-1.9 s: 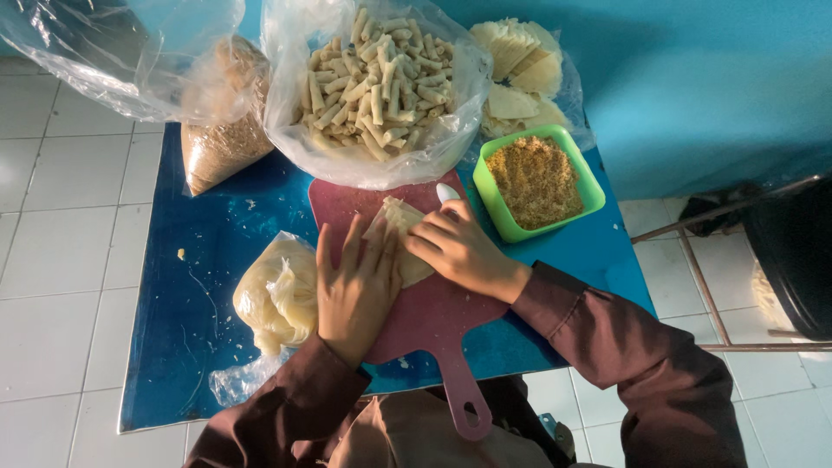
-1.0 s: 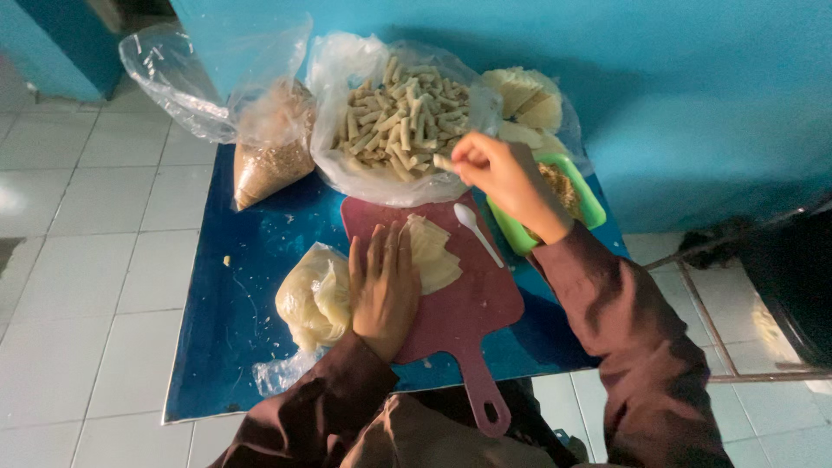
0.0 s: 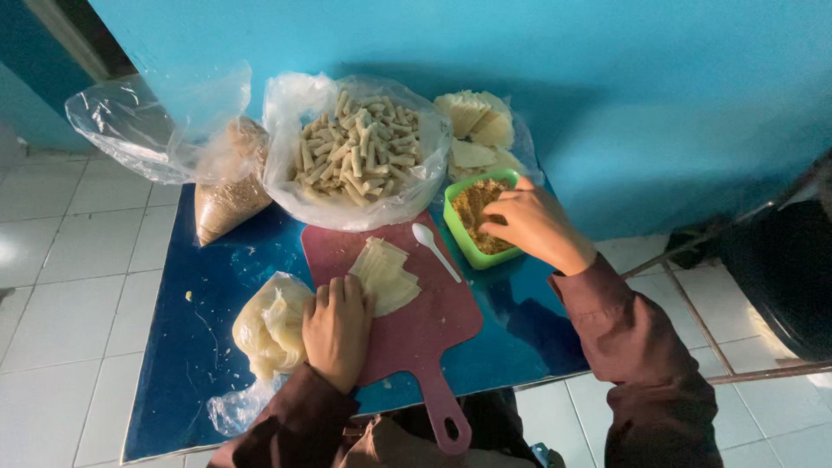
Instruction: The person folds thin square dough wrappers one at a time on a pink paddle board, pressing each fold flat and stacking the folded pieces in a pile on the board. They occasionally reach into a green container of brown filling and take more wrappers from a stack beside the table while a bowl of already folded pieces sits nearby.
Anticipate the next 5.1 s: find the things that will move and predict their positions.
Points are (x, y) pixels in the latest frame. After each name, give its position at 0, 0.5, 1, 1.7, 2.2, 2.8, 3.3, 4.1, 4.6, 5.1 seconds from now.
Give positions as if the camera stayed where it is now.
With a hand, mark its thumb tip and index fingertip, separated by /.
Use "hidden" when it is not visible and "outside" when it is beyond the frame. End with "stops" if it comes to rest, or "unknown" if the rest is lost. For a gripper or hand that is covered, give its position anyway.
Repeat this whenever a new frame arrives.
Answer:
left hand: (371, 294)/(355, 287) (369, 304)/(362, 287) (372, 306)/(361, 302) (376, 293)/(362, 278) (393, 298)/(392, 289) (389, 319)/(400, 295) (385, 326)/(400, 303) (386, 295)/(382, 292) (389, 307)/(384, 295) (387, 300)/(383, 283)
right hand: (489, 227)/(491, 215) (493, 215)/(495, 216) (401, 286)/(403, 280) (389, 298)/(386, 290) (421, 292)/(429, 281) (421, 295)/(428, 284) (416, 304)/(407, 291) (404, 296)/(401, 287) (408, 306)/(398, 289) (406, 295)/(401, 284)

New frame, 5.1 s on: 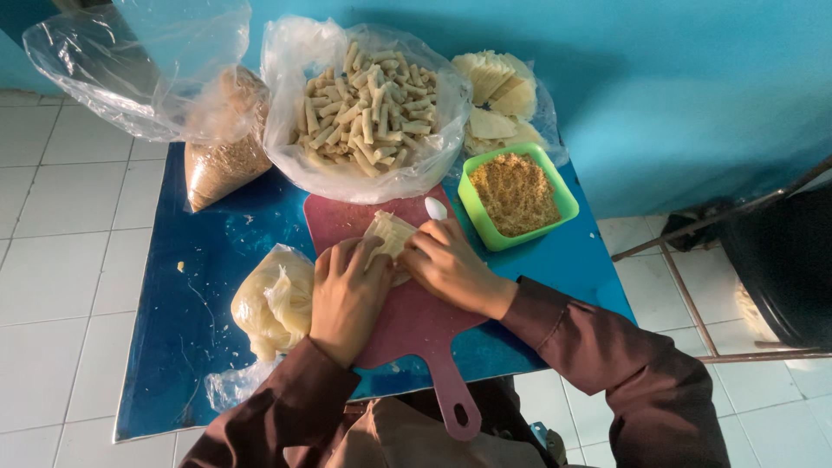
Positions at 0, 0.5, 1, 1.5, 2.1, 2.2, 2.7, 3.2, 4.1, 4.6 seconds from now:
thin dough wrapper: (394, 244) (393, 242) (389, 242) (386, 231) (395, 220) (406, 206) hidden hidden hidden hidden
left hand: (390, 276)/(386, 258) (386, 263)/(381, 251) (378, 278)/(385, 254) (381, 273)/(376, 237) (381, 284)/(390, 258) (382, 284)/(390, 258) (372, 272)/(365, 268) (375, 271)/(364, 262) (377, 269)/(365, 245) (381, 269)/(360, 236)
right hand: (409, 270)/(404, 259) (409, 273)/(406, 259) (410, 258)/(401, 246) (411, 253)/(396, 231) (404, 228)/(402, 218) (411, 215)/(412, 204) (488, 171)/(498, 170) (498, 210)/(496, 203) (397, 275)/(392, 264) (399, 276)/(389, 267)

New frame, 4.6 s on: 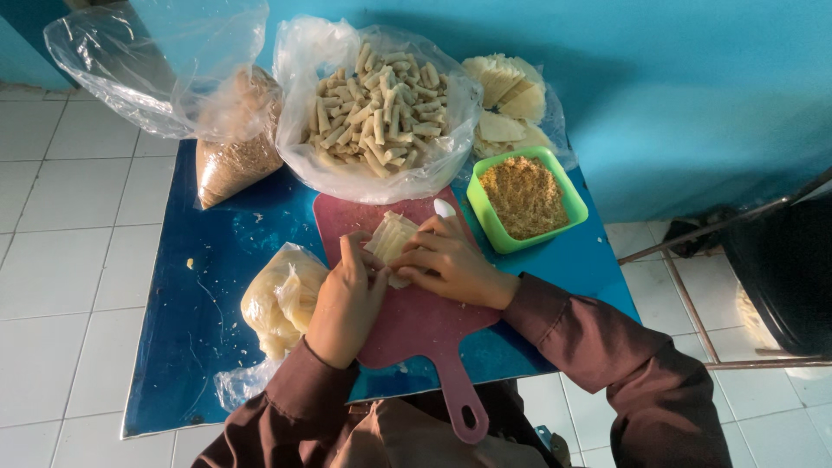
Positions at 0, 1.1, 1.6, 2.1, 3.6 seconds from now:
left hand: (386, 270)/(366, 237) (404, 295)/(408, 272) (396, 298)/(405, 275) (389, 301)/(404, 278) (396, 287)/(386, 266)
right hand: (404, 277)/(394, 268) (427, 267)/(434, 258) (419, 274)/(416, 258) (416, 277)/(408, 267) (409, 274)/(403, 265)

